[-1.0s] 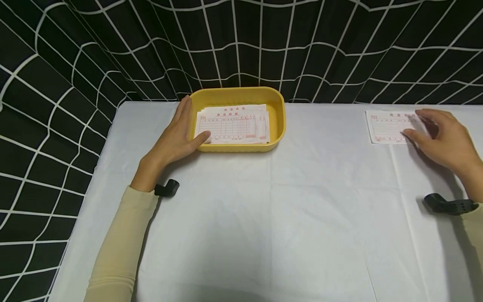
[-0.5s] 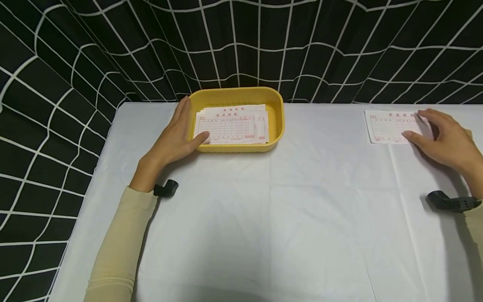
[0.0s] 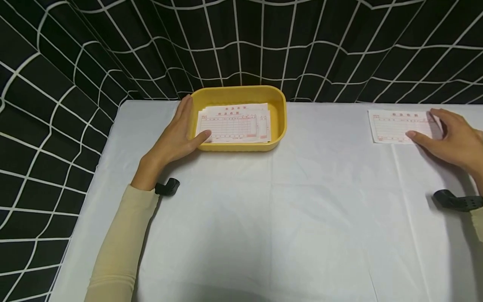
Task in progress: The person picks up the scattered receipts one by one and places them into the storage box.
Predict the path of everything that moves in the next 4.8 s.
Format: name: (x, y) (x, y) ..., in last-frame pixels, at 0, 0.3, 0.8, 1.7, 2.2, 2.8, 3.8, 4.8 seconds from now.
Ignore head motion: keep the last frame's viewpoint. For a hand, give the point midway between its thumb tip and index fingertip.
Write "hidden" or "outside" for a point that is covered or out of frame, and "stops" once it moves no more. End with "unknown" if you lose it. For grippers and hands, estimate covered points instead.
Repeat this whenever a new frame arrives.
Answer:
white receipt with red print: (403, 128) (403, 128) (403, 128) (408, 129) (404, 136) (390, 124) (302, 110) (248, 118)
right hand: (421, 123) (427, 121) (427, 121) (435, 127) (435, 131) (422, 124) (338, 112) (282, 111)

